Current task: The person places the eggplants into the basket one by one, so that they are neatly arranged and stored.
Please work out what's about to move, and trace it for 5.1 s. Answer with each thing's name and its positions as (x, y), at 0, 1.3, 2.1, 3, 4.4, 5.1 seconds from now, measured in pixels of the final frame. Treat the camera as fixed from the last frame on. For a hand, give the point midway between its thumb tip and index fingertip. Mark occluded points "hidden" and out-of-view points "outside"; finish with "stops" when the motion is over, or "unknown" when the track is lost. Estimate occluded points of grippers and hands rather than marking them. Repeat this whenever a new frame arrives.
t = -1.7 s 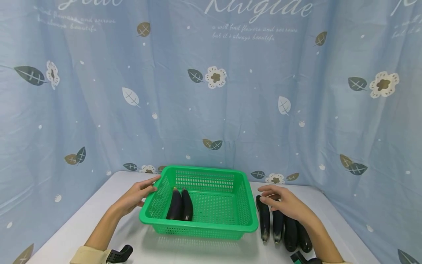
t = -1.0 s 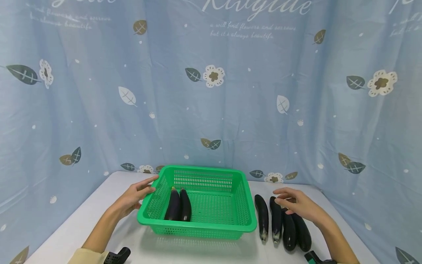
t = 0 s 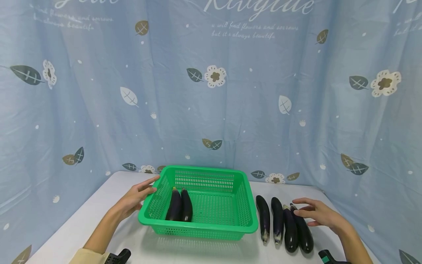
dark purple eggplant: (303, 231) (303, 231) (304, 230) (304, 227) (296, 219) (285, 212)
right hand: (296, 208) (298, 219) (297, 220) (300, 217) (293, 207) (280, 201)

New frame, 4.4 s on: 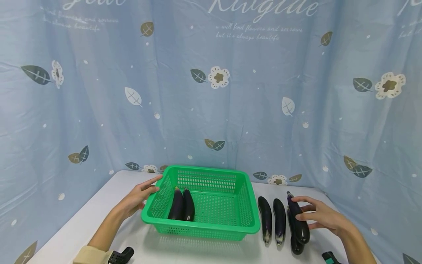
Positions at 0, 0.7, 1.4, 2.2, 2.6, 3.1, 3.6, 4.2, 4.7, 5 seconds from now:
dark purple eggplant: (299, 220) (288, 213) (274, 205) (252, 193) (242, 191) (231, 191) (220, 195) (211, 199) (209, 201) (206, 203)
right hand: (295, 209) (282, 203) (268, 193) (245, 184) (235, 182) (225, 181) (214, 187) (206, 193) (202, 194) (200, 196)

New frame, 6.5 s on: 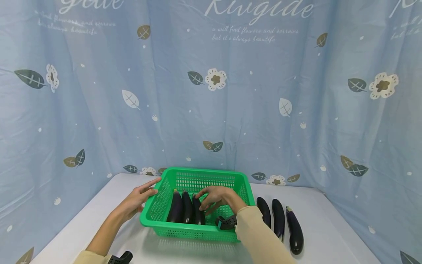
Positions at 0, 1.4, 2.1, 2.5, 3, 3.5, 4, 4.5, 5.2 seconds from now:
right hand: (195, 206) (196, 203) (204, 200) (209, 198) (222, 197) (243, 197) (260, 197) (270, 197) (281, 197)

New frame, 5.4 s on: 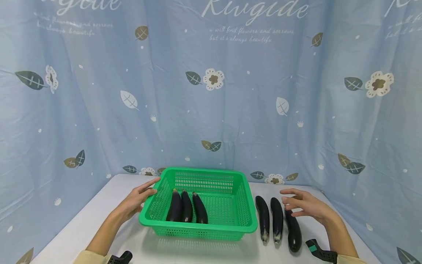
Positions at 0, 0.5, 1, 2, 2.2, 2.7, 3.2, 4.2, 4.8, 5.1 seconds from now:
dark purple eggplant: (293, 230) (293, 230) (293, 230) (293, 229) (292, 229) (291, 229) (292, 229) (294, 223) (293, 218) (289, 212)
right hand: (282, 197) (285, 203) (288, 207) (289, 218) (288, 217) (286, 218) (287, 218) (289, 211) (289, 206) (288, 201)

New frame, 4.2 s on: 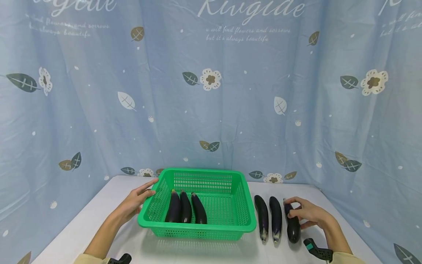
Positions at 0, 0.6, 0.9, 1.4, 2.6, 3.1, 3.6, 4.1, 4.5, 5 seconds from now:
dark purple eggplant: (292, 221) (291, 216) (288, 211) (286, 206) (267, 202) (256, 196) (244, 193) (236, 191) (229, 192) (221, 196)
right hand: (288, 210) (287, 205) (286, 200) (283, 194) (263, 189) (251, 184) (239, 180) (231, 179) (223, 180) (214, 185)

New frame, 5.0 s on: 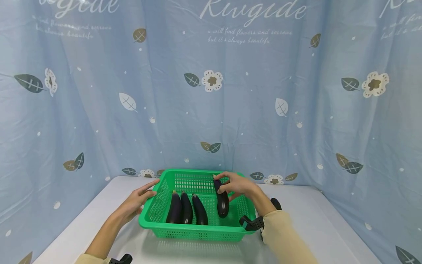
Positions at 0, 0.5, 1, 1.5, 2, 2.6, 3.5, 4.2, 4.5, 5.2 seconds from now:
dark purple eggplant: (222, 197) (217, 200) (214, 203) (214, 207) (211, 210) stops
right hand: (215, 186) (209, 189) (207, 194) (206, 198) (203, 201) (204, 205) (206, 205) (211, 201) (214, 199) (229, 193)

